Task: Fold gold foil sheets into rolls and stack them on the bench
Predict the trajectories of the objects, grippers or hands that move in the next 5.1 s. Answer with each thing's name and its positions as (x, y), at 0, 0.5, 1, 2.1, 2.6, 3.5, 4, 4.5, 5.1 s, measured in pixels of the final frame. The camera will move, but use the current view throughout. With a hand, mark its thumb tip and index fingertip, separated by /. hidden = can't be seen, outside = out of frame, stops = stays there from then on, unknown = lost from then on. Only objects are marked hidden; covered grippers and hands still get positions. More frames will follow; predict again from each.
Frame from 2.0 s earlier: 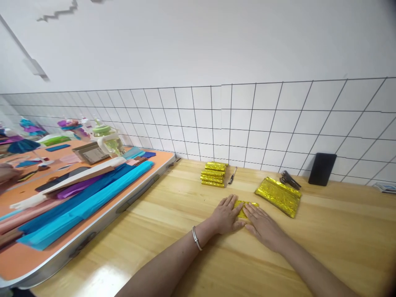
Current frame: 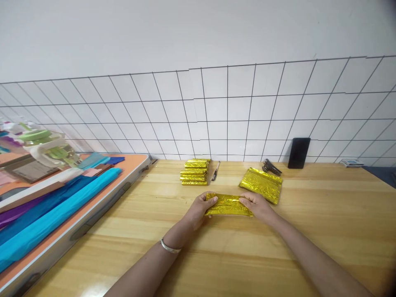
left hand: (218, 198)/(218, 198) (220, 199)/(219, 200) (216, 199)/(219, 202) (214, 208)/(209, 208) (214, 199)/(216, 194) (214, 197)/(211, 201) (216, 201)/(215, 201) (221, 212)/(230, 206) (220, 215)/(231, 210)
right hand: (241, 199)/(241, 206) (241, 198)/(238, 197) (240, 202)/(236, 199) (246, 210)/(245, 211) (244, 205)/(240, 203) (241, 199)/(237, 196) (239, 203)/(235, 196) (240, 205)/(233, 193) (234, 211)/(228, 199)

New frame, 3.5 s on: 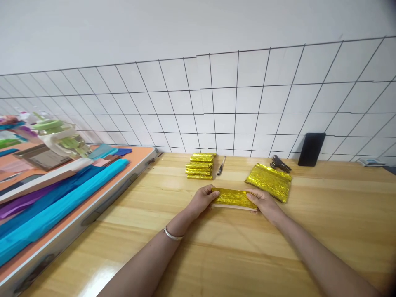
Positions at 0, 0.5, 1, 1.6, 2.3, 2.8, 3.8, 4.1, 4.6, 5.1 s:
gold foil sheet with tan paper backing: (234, 199) (234, 201) (235, 203) (234, 205) (234, 204) (232, 204) (233, 204) (233, 204) (233, 207) (233, 210)
left hand: (220, 192)/(217, 196) (222, 196)/(220, 196) (227, 208)/(236, 202) (226, 211)/(237, 206) (226, 217)/(234, 207) (218, 228)/(229, 211) (215, 229)/(224, 211) (214, 230)/(223, 211) (216, 212)/(221, 206) (212, 209)/(215, 196)
right hand: (248, 195)/(243, 193) (245, 199)/(242, 192) (246, 201)/(239, 189) (240, 208)/(234, 195) (243, 218)/(237, 198) (249, 225)/(240, 205) (251, 223)/(244, 203) (251, 220)/(245, 201) (255, 211)/(248, 206) (255, 208)/(251, 207)

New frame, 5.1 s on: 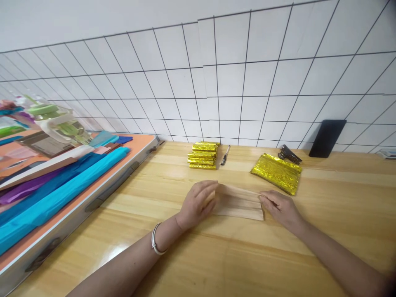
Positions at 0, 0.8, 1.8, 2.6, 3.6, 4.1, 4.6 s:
left hand: (216, 201)/(220, 187) (226, 212)/(231, 208) (215, 209)/(219, 209) (221, 202)/(220, 202) (239, 242)/(237, 214) stops
right hand: (263, 201)/(257, 199) (262, 185)/(261, 189) (260, 221)/(255, 220) (260, 209)/(262, 213) (257, 207)/(259, 209) stops

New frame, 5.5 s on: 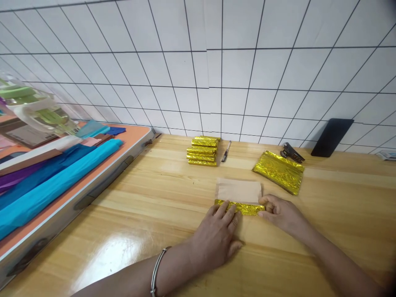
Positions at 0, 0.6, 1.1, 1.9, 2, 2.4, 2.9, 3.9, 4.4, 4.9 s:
left hand: (244, 246)/(242, 214) (243, 245)/(244, 215) (244, 246)/(246, 216) (247, 256)/(246, 216) (247, 257)/(245, 217) (247, 257)/(244, 219) (229, 249)/(231, 218) (225, 243)/(225, 218) stops
right hand: (262, 212)/(260, 205) (259, 210)/(262, 205) (260, 211)/(261, 205) (245, 236)/(243, 211) (244, 238)/(243, 211) (244, 240)/(243, 214) (255, 236)/(250, 215) (269, 237)/(263, 217) (232, 243)/(231, 214) (258, 237)/(246, 217)

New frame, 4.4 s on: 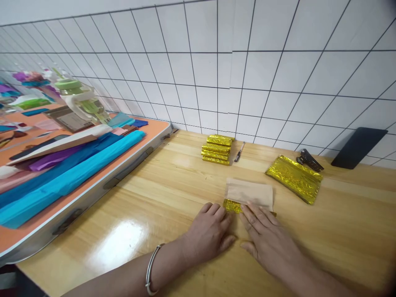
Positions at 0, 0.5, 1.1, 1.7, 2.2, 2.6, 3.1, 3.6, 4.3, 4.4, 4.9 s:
gold foil sheet with tan paper backing: (249, 199) (248, 199) (249, 200) (249, 199) (249, 200) (249, 200) (250, 200) (251, 205) (248, 207) (247, 205) (243, 206)
left hand: (236, 238)/(235, 218) (235, 239)/(234, 218) (238, 239)/(241, 214) (235, 232)/(239, 216) (223, 219)/(231, 213) (216, 216)/(226, 212) (216, 214)/(223, 212) (235, 245)/(243, 215) (238, 211)/(238, 207) (237, 207)/(239, 203) (235, 201)/(238, 201)
right hand: (242, 241)/(242, 213) (268, 240)/(257, 219) (251, 238)/(245, 217) (263, 232)/(254, 220) (276, 237)/(266, 223) (281, 241)/(272, 225) (290, 240)/(276, 224) (288, 252)/(276, 239) (270, 232)/(255, 216) (271, 217)/(256, 205) (258, 218)/(247, 212)

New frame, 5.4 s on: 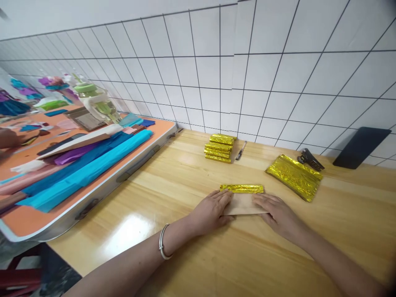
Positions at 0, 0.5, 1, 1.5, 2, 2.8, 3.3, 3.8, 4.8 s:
left hand: (233, 222)/(235, 199) (231, 201)/(234, 198) (230, 200)/(229, 200) (230, 198)/(228, 198) (230, 197)/(233, 194) (232, 205)/(240, 199) (236, 228)/(240, 200) (230, 234)/(240, 204) (241, 239)/(243, 208)
right hand: (264, 213)/(253, 203) (261, 201)/(257, 202) (260, 198)/(256, 191) (259, 197)/(256, 195) (259, 196)/(257, 196) (260, 196)/(257, 195) (260, 196)/(258, 195) (260, 197)/(257, 195) (268, 207)/(262, 197)

